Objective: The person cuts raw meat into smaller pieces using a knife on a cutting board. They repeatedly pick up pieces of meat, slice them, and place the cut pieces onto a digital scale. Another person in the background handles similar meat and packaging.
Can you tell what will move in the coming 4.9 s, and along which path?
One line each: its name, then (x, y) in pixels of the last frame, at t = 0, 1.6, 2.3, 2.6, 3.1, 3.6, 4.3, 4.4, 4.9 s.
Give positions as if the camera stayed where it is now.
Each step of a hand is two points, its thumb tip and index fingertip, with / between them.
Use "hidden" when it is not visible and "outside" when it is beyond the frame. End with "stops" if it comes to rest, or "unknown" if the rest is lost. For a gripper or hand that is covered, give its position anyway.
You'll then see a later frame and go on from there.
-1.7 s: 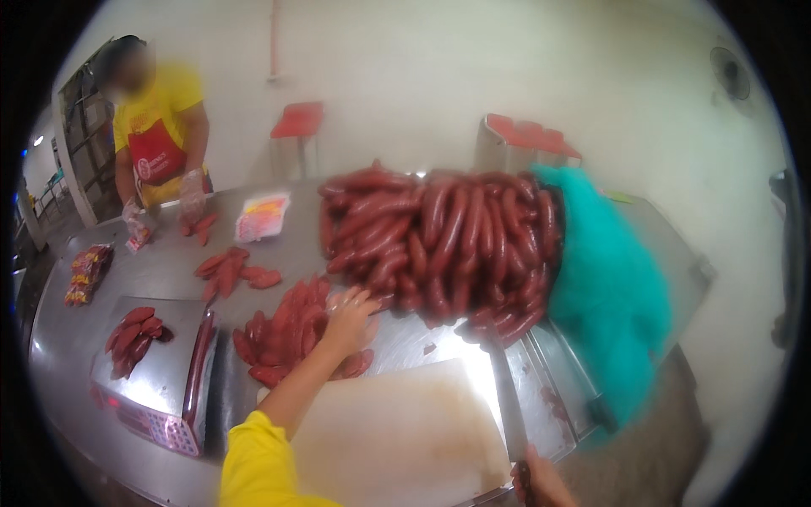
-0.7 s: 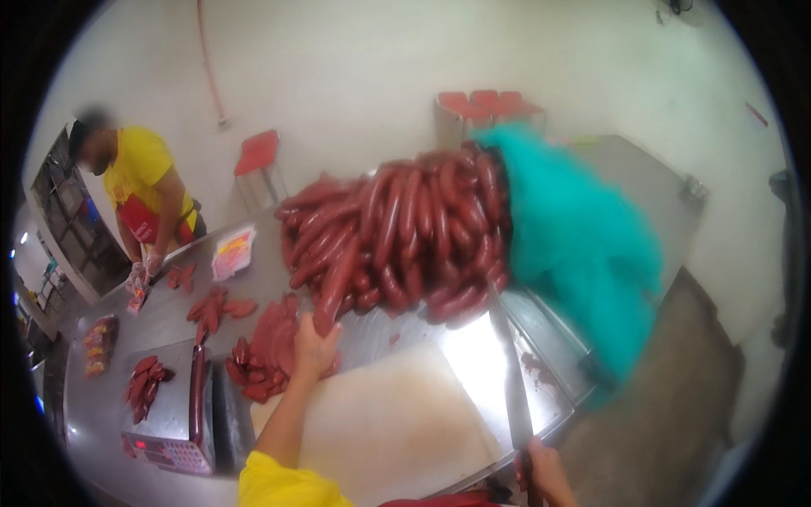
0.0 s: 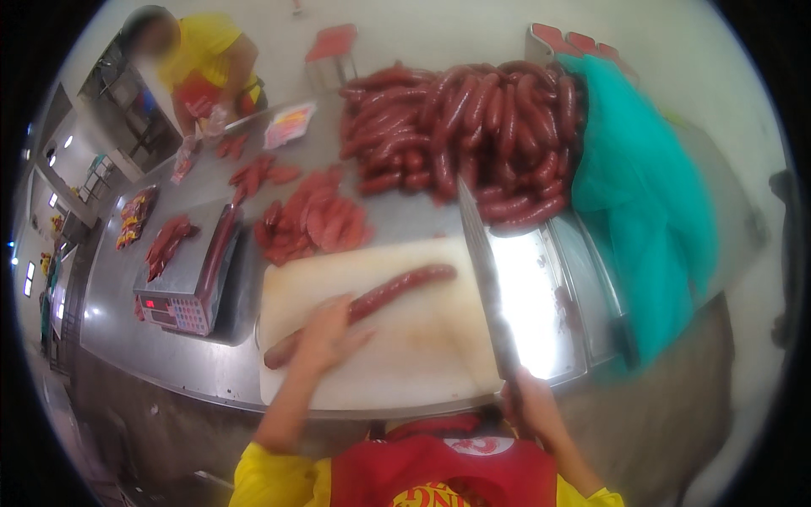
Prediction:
large kitchen knife: (492, 304) (539, 312) (515, 313) (500, 330) (466, 346) (480, 355) (420, 337) (431, 336) (408, 335)
long red sausage: (361, 308) (340, 345) (367, 330) (390, 338) (375, 340) (369, 343) (364, 343) stops
left hand: (370, 325)/(352, 300) (278, 325)/(280, 328) (430, 337)/(407, 313) (408, 355)/(395, 319) (330, 341)/(323, 319) (433, 359)/(431, 351) stops
right hand: (522, 364)/(505, 396) (562, 369)/(551, 395) (540, 374)/(527, 400) (532, 383)/(526, 401) (505, 390)/(505, 405) (523, 379)/(532, 398) (478, 345)/(502, 356) (497, 349)/(520, 362) (463, 355)/(486, 361)

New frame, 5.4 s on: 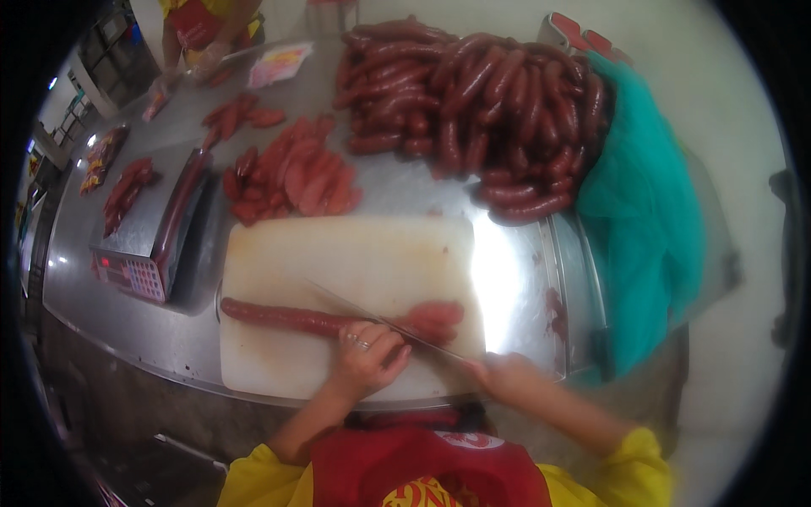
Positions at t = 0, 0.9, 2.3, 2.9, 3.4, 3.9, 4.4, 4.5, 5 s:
large kitchen knife: (412, 337) (385, 331) (388, 359) (376, 362) (330, 340) (298, 323) (311, 343) (287, 322) (355, 352)
long red sausage: (332, 326) (333, 322) (330, 325) (329, 324) (330, 322) (328, 320) (328, 321) (328, 320) (348, 319)
left hand: (402, 350)/(398, 344) (366, 344)/(361, 338) (326, 340)/(317, 333) (308, 344)/(300, 334) (294, 340)/(287, 333) (289, 339)/(284, 328) (280, 333)/(272, 323) (276, 332)/(268, 320) (294, 340)/(282, 325)
right hand: (466, 367)/(488, 373) (451, 370)/(470, 378) (449, 393)/(483, 405) (445, 404)/(484, 413) (392, 383)/(429, 391) (339, 356)/(374, 366) (346, 377)/(384, 391) (317, 353)/(355, 371) (388, 378)/(420, 394)

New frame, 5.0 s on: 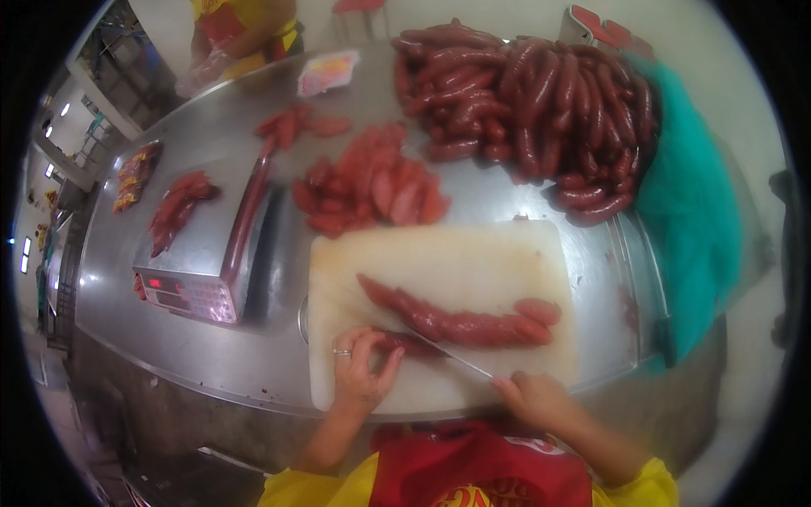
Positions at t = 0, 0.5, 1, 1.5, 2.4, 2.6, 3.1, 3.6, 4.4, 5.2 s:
large kitchen knife: (456, 359) (451, 362) (464, 379) (402, 337) (504, 335) (472, 249) (575, 270) (582, 303) (589, 315) (605, 328)
long red sausage: (450, 327) (452, 330) (452, 326) (456, 326) (451, 273) (385, 159) hidden hidden hidden hidden
left hand: (392, 353)/(381, 340) (394, 348)/(390, 342) (387, 355)/(386, 344) (387, 350)/(383, 343) (471, 271)/(424, 246) (393, 174)/(358, 162) (528, 323)/(533, 304) (392, 160)/(380, 154) (345, 117)/(339, 112) (500, 166)/(487, 148)
right hand: (495, 381)/(517, 393) (507, 392)/(535, 400) (527, 413)/(551, 419) (451, 362)/(471, 376) (527, 332)/(531, 378) (499, 246)/(501, 302) (595, 322)/(570, 359) (590, 356)/(562, 385) (587, 364)/(558, 386) (586, 391)/(563, 408)

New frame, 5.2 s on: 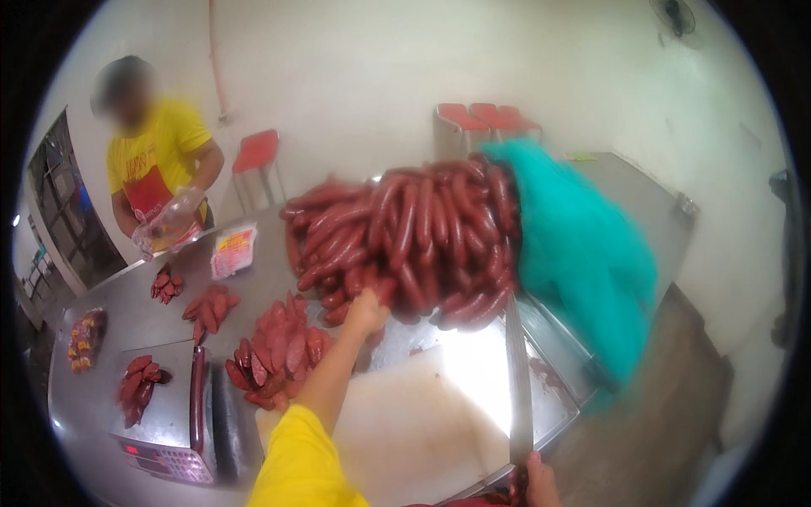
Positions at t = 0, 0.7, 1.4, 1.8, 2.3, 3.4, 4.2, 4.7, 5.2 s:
large kitchen knife: (521, 406) (512, 378) (540, 395) (512, 393) (520, 459) (428, 460) (462, 476) (422, 474) (392, 469)
shorter red sausage: (376, 289) (433, 419) (377, 465) (398, 473) (399, 474) (394, 473) stops
left hand: (387, 312)/(373, 300) (414, 422)/(443, 402) (386, 484)/(362, 461) (463, 466)/(449, 451) (455, 473)/(449, 469) (448, 477)/(444, 473) (425, 484)/(416, 479) (416, 485)/(406, 481) (410, 489)/(401, 484)
right hand: (524, 459)/(516, 478) (540, 425)/(517, 459) (560, 440)/(538, 468) (548, 441)/(537, 464) (583, 449)/(599, 443) (487, 465)/(506, 462) (527, 476)/(548, 470) (489, 484)/(509, 477) (453, 482)/(476, 480)

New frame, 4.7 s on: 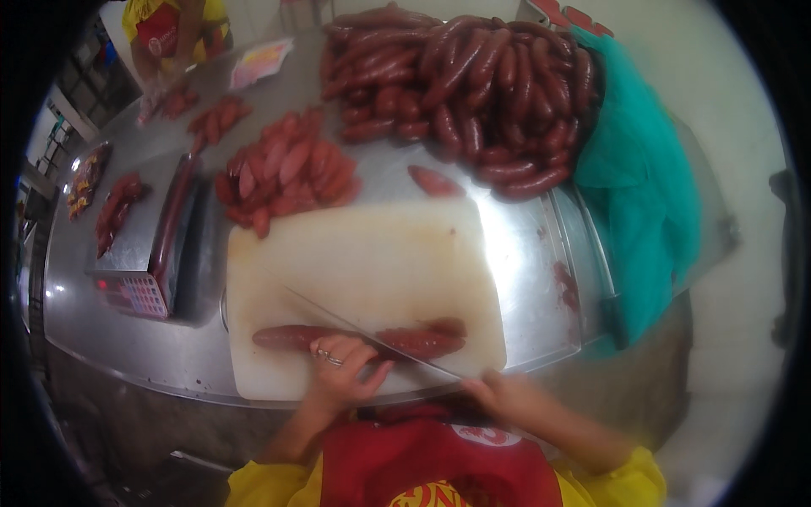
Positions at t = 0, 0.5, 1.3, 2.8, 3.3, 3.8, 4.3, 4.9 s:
large kitchen knife: (395, 350) (364, 333) (400, 377) (334, 361) (367, 385) (308, 351) (282, 338) (498, 322)
shorter red sausage: (359, 341) (357, 339) (355, 341) (352, 344) (350, 340) (346, 338) (351, 340) (381, 331)
left hand: (383, 362)/(374, 355) (375, 365)/(367, 357) (346, 366)/(339, 354) (312, 365)/(302, 354) (297, 365)/(285, 350) (281, 357)/(273, 346) (280, 353)/(271, 345) (318, 292)/(314, 279)
right hand: (464, 392)/(485, 390) (426, 373)/(449, 379) (465, 411)/(492, 413) (389, 401)/(423, 406) (432, 425)/(467, 423) (354, 387)/(381, 381) (317, 384)/(351, 378) (533, 353)/(522, 400)

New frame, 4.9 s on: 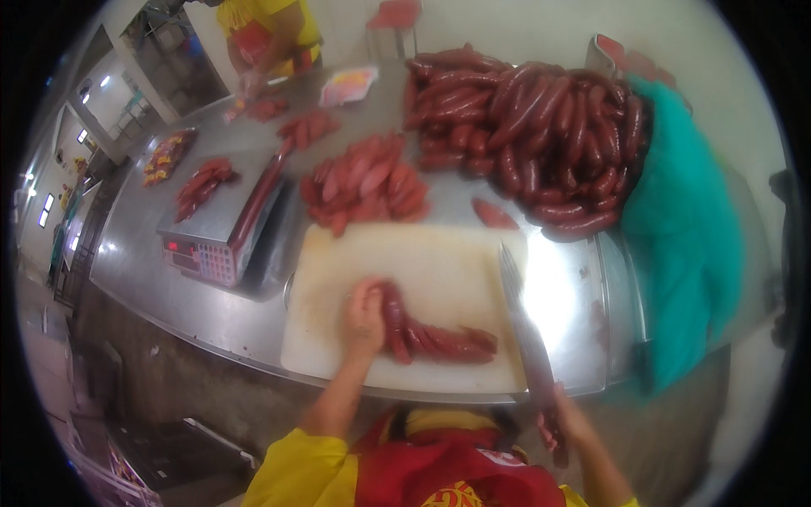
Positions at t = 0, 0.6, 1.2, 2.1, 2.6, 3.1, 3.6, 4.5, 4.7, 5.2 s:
large kitchen knife: (531, 349) (457, 350) (501, 287) (418, 338) (295, 287) (263, 257) (312, 300) (563, 334) (571, 328) (583, 313)
shorter red sausage: (424, 337) (410, 289) (392, 190) hidden hidden hidden hidden hidden hidden hidden
small bunch of sausage slices: (205, 185) (205, 185) (205, 185) (205, 185) (202, 192) (191, 175) (184, 169) hidden hidden hidden
single oval sausage slice: (494, 214) (494, 214) (494, 214) (494, 214) (494, 214) (494, 214) (494, 214) (487, 213) (423, 163) hidden
left hand: (376, 292)/(375, 281) (420, 292)/(391, 260) (415, 208)/(411, 180) (250, 215)/(232, 183) (247, 184)/(254, 169) (211, 165)/(215, 159) (189, 150)/(191, 146) (474, 233)/(472, 210) (426, 177)/(415, 161) (503, 186)/(488, 180)
right hand: (557, 382)/(539, 427) (486, 356)/(484, 406) (515, 316)/(489, 359) (431, 402)/(401, 430) (293, 340)/(284, 368) (254, 311)/(246, 341) (300, 338)/(282, 357) (556, 389)/(527, 410) (564, 383)/(536, 402) (586, 358)/(555, 379)

